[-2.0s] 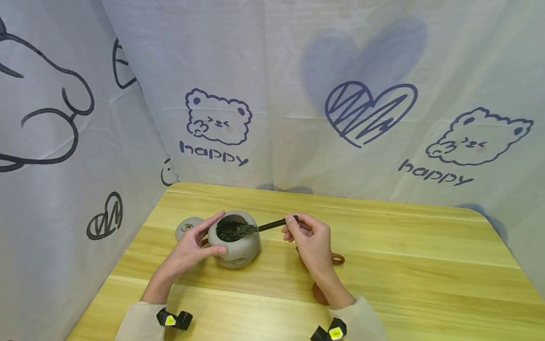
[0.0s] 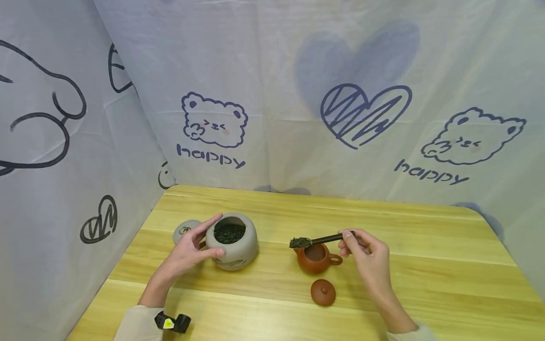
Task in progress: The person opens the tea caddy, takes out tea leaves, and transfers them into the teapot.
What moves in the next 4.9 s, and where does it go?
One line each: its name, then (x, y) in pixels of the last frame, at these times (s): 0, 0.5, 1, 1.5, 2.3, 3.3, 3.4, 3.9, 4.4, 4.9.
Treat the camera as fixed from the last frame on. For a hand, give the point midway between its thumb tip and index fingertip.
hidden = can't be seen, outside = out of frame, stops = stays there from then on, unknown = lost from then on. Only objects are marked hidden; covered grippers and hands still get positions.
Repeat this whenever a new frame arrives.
dark wooden tea scoop: (322, 240) (335, 239) (337, 241) (336, 241) (335, 242) (337, 237) (335, 236) (325, 234) (294, 223) (262, 217)
right hand: (337, 230) (349, 229) (350, 229) (347, 229) (342, 233) (350, 226) (348, 226) (336, 223) (309, 214) (272, 208)

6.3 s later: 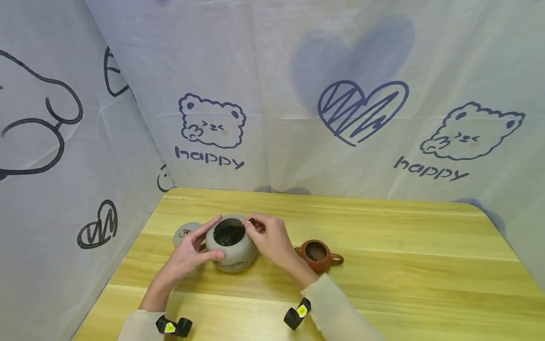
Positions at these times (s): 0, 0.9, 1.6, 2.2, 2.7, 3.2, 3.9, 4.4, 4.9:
dark wooden tea scoop: (247, 224) (249, 227) (251, 227) (256, 221) (267, 223) (285, 222) (306, 226) (321, 229) (331, 235)
right hand: (244, 221) (256, 216) (263, 215) (271, 209) (283, 210) (300, 210) (322, 214) (336, 218) (345, 225)

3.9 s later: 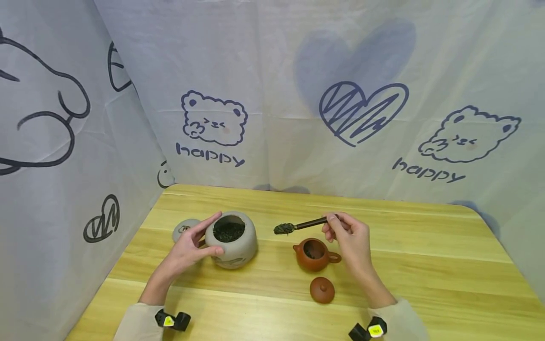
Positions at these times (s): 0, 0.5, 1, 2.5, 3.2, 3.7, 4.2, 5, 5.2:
dark wooden tea scoop: (306, 224) (320, 228) (330, 234) (335, 239) (336, 238) (351, 233) (365, 238) (365, 258) (363, 257)
right hand: (322, 213) (335, 218) (344, 224) (346, 229) (347, 230) (363, 224) (371, 232) (369, 264) (365, 265)

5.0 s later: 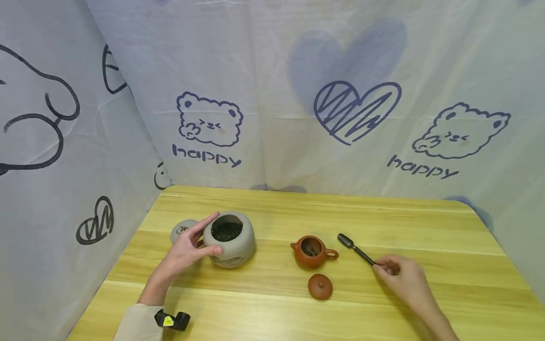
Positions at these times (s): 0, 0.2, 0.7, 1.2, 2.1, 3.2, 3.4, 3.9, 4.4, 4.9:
red clay teapot lid: (320, 286) (320, 286) (320, 286) (320, 286) (320, 286) (320, 286) (320, 286) (319, 286) (318, 284) (318, 272)
left hand: (221, 227) (221, 227) (221, 228) (222, 227) (234, 223) (291, 242) stops
right hand: (366, 260) (362, 261) (352, 260) (352, 259) (344, 249) (314, 275) (312, 278) (312, 278) (311, 274) (310, 262)

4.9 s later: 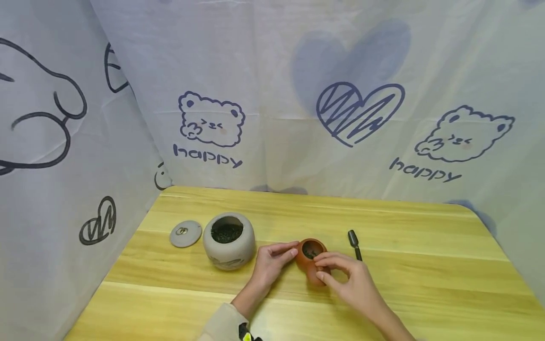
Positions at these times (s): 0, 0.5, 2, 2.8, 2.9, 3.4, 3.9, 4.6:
red clay teapot lid: (318, 275) (319, 259) (312, 250) stops
left hand: (295, 242) (294, 242) (295, 242) (295, 242) (295, 242) (294, 241) (288, 232) (249, 210)
right hand: (311, 264) (312, 251) (307, 239) (307, 241) (307, 241) (308, 239) (315, 229) (297, 217)

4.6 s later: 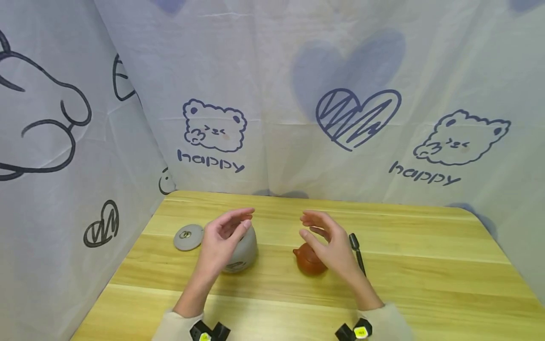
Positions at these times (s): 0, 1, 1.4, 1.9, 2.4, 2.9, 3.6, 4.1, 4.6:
gray tea caddy lid: (189, 237) (189, 237) (189, 237) (189, 237) (192, 237) (192, 236) (191, 237) (190, 230) (192, 221)
left hand: (251, 214) (200, 207) (193, 217) (186, 227) (187, 230) (188, 232) (187, 230) (187, 225) (189, 217)
right hand: (298, 220) (263, 224) (255, 230) (247, 235) stops

